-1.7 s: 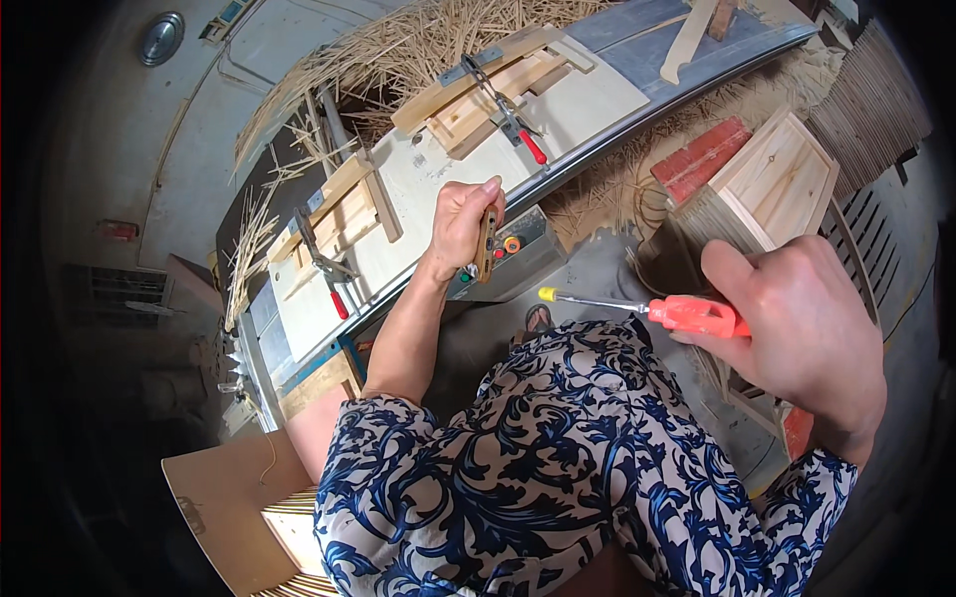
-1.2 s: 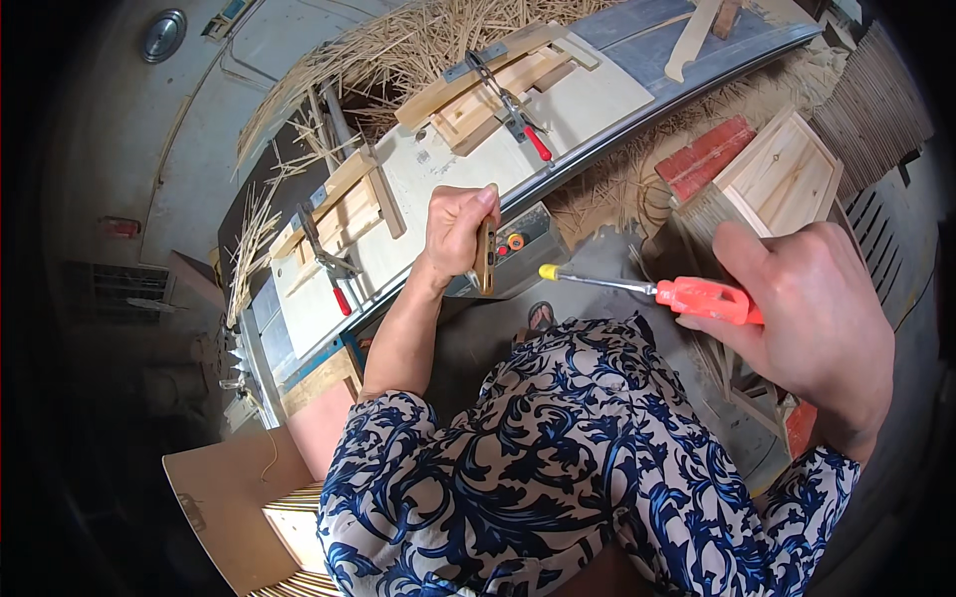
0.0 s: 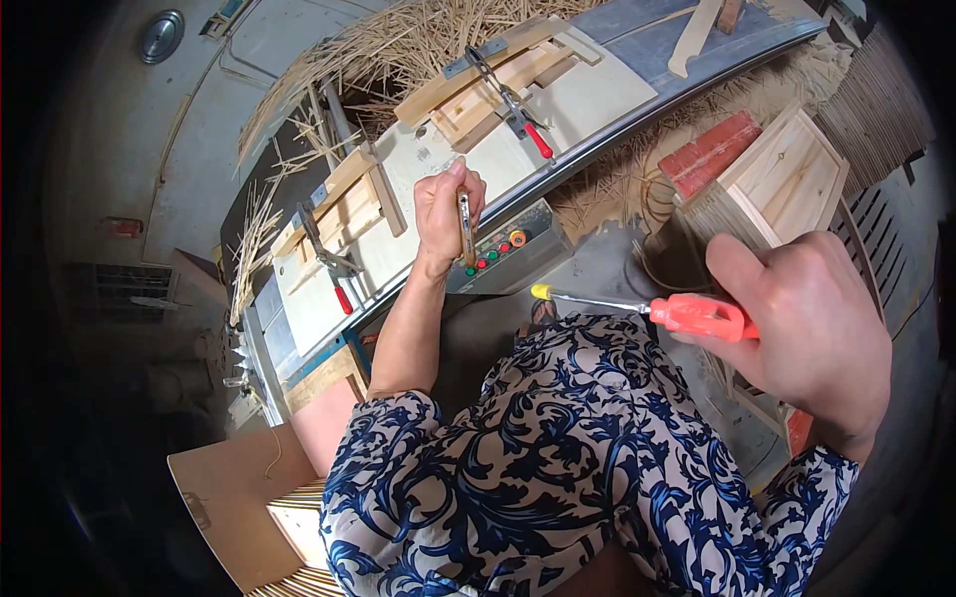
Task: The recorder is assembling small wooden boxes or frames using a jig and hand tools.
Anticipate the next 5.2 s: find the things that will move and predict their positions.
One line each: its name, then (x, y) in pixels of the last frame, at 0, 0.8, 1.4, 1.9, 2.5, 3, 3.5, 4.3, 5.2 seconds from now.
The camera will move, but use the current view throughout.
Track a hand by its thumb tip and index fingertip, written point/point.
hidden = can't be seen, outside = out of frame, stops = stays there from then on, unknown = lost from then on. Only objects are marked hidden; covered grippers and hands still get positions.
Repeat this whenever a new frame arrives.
orange air blow gun with yellow tip: (680, 313) (673, 288) (672, 337) (715, 338) (681, 313) (663, 322) (671, 309) (683, 259) (641, 302)
smartphone in gold case: (466, 228) (409, 231) (364, 237) (380, 228) (411, 228) (429, 233) (422, 241) (476, 270) (445, 284)
left hand: (466, 162)/(481, 213) (351, 202)/(403, 207) (295, 235)/(341, 221) (302, 212)/(352, 208) (355, 164)/(413, 200) (386, 166)/(437, 207) (392, 162)/(420, 203) (442, 200)/(478, 230) (439, 240)/(465, 241)
right hand: (704, 321)/(766, 297) (682, 305)/(736, 272) (679, 335)/(753, 326) (693, 351)/(765, 320) (695, 313)/(776, 303) (692, 320)/(759, 302) (673, 328)/(730, 301) (667, 287)/(696, 274) (644, 313)/(662, 307)

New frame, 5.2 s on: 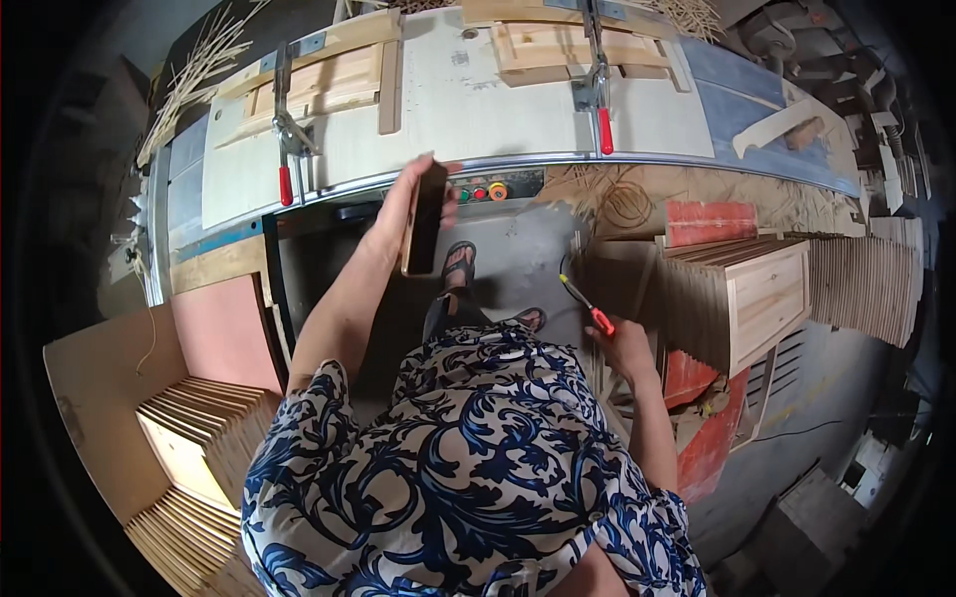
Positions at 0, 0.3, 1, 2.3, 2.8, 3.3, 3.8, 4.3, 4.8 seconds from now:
orange air blow gun with yellow tip: (597, 316) (597, 330) (584, 342) (500, 317) (505, 319) (510, 322) (505, 321) (505, 320) (517, 312)
smartphone in gold case: (426, 219) (440, 146) (455, 121) stops
left hand: (441, 165)/(463, 177) (455, 93)/(479, 111) (465, 94)/(440, 97) (488, 330)/(492, 305) (483, 333)/(478, 311) (480, 334)/(482, 308) (483, 339)/(483, 305) (486, 335)/(481, 305) (489, 333)/(489, 322)
right hand: (598, 329)/(613, 329) (595, 341)/(607, 345) (580, 357)/(599, 358) (519, 315)/(522, 313) (526, 318)/(528, 318) (524, 328)/(535, 322) (515, 332)/(530, 319) (526, 320)/(527, 320) (537, 317)/(536, 316)

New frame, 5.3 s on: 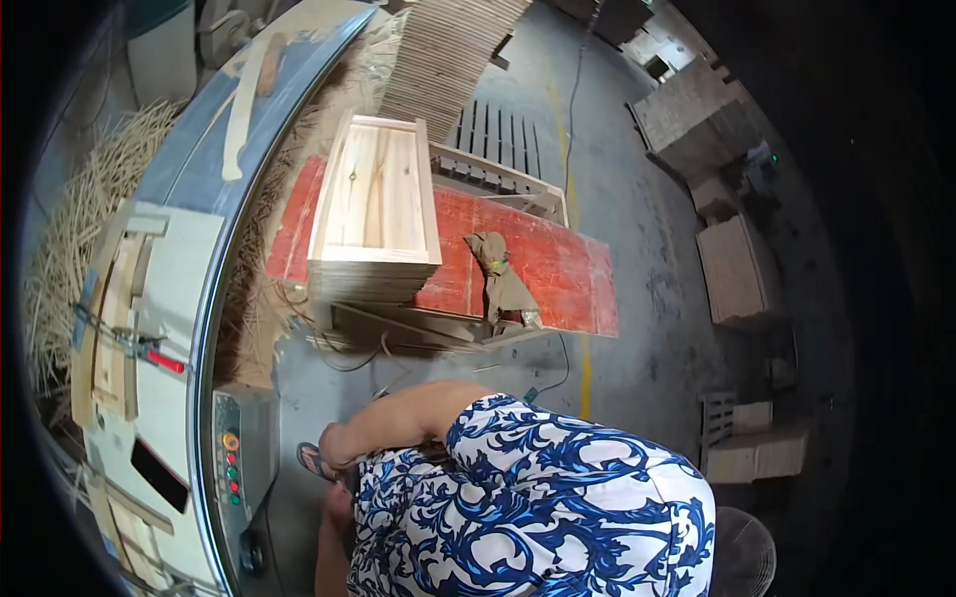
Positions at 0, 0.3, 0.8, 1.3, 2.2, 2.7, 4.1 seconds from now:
orange air blow gun with yellow tip: (346, 478) (345, 487) (344, 501) (340, 498) (339, 472) (316, 454) (333, 180)
left hand: (359, 491)/(360, 494) (354, 495)/(355, 495) (363, 508)/(341, 487) (349, 500)/(345, 500) (334, 505)/(318, 496) (317, 500)/(300, 492) (191, 469)/(155, 481)
right hand: (353, 465)/(348, 462) (356, 460)/(353, 452) (359, 494)/(349, 478) (342, 489)/(342, 477) (346, 476)/(341, 444) (327, 478)/(332, 449) (319, 169)/(310, 158)

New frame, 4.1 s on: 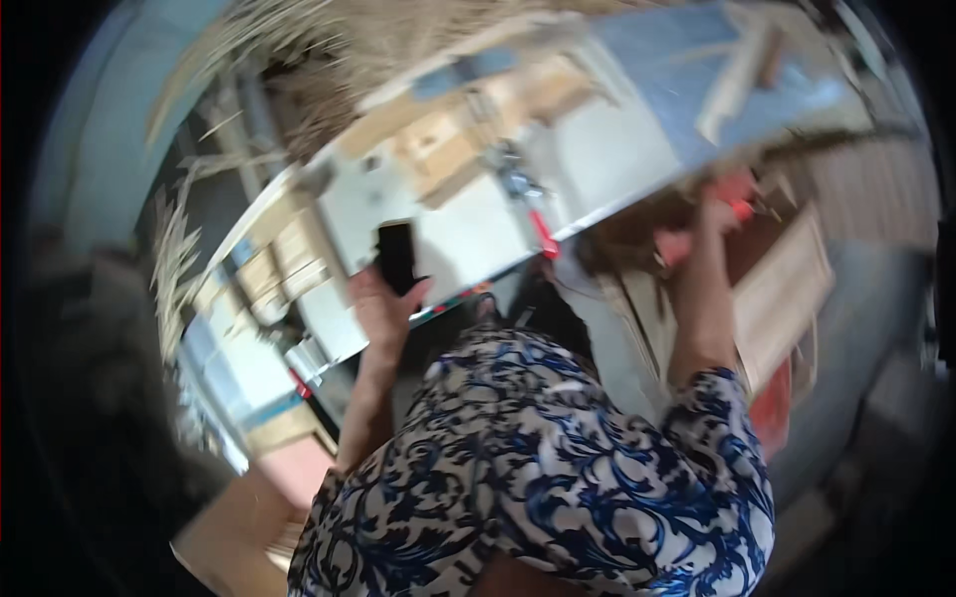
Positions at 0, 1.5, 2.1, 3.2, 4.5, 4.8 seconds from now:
orange air blow gun with yellow tip: (738, 209) (666, 222) stops
smartphone in gold case: (396, 257) (312, 405) (387, 460) hidden hidden hidden
left hand: (427, 283)/(377, 261) (303, 392)/(297, 378) (383, 438)/(369, 412) (428, 424)/(442, 413) (438, 417)/(433, 419) (439, 393)/(435, 394)
right hand: (728, 179)/(729, 163) (667, 173)/(683, 162) (413, 314)/(410, 311) (446, 325)/(447, 317) (461, 337)/(461, 327) (462, 347)/(465, 337)

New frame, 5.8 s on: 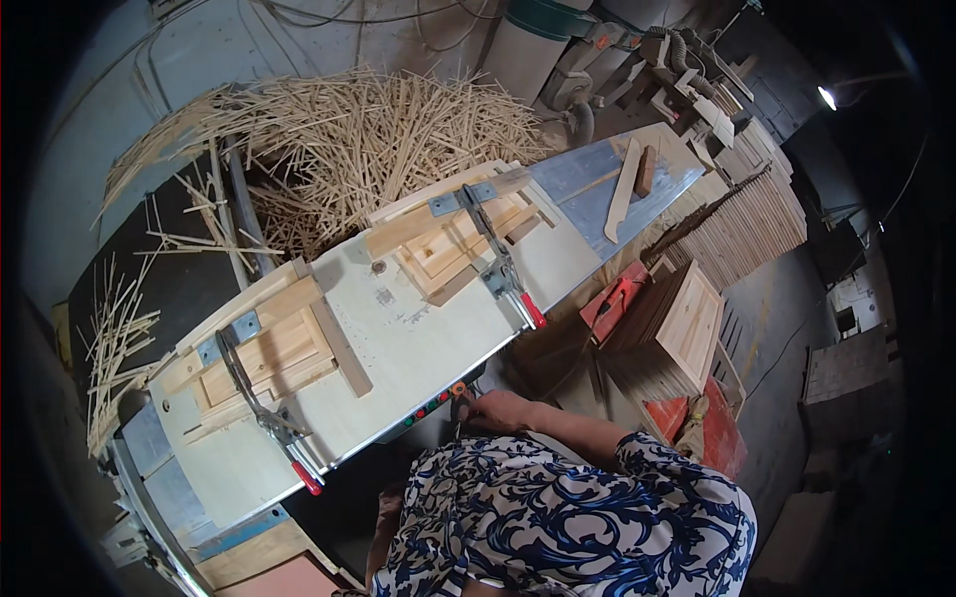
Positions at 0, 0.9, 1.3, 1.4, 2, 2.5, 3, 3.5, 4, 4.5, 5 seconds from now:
red-handled toggle clamp with wooden bar: (273, 424) (273, 424) (273, 424) (273, 424) (273, 424) (288, 427) (278, 434) (285, 430) (311, 517) stops
framed pine panel: (261, 355) (261, 355) (261, 355) (261, 355) (281, 352) (273, 349) (238, 336) (106, 241) (269, 498) outside outside
left hand: (413, 488)/(415, 490) (406, 495)/(403, 495) (409, 501)/(403, 499) (392, 503)/(388, 506) (350, 529)/(355, 529) (318, 451)/(335, 454) (315, 454)/(328, 449) (311, 457)/(311, 451) (283, 593)/outside outside outside
right hand: (482, 422)/(480, 418) (466, 423)/(467, 417) (411, 354)/(407, 352) (380, 316)/(377, 314) (291, 274)/(295, 270) (291, 281)/(291, 271) (256, 268)/(262, 256) (189, 116)/(202, 104) (240, 330)/(229, 304) (194, 594)/(168, 576) outside

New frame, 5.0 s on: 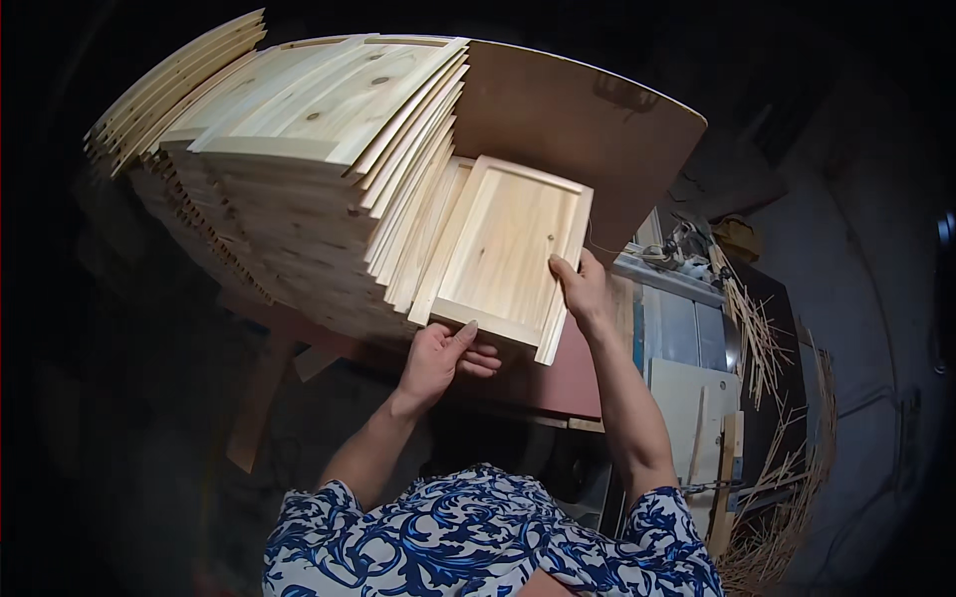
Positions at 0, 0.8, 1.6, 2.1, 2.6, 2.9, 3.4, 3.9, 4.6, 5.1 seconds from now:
framed pine panel: (508, 254) (527, 227) stops
framed pine panel with knots: outside outside outside outside outside (839, 575) (795, 475) (753, 468) (704, 485) (704, 481)
left hand: (483, 325)/(495, 338) (522, 350)/(530, 363) (762, 568)/(755, 564) (708, 591)/(706, 589) (765, 588)/(764, 585) (826, 534)/(820, 525) (669, 500)/(650, 489) (673, 497)/(661, 494) (666, 497)/(661, 491) (662, 500)/(643, 489)
right hand: (565, 256)/(566, 253) (583, 396)/(589, 386) outside outside outside outside (797, 482)/(806, 476) (757, 463)/(762, 453) (731, 480)/(736, 474) (754, 486)/(768, 490)

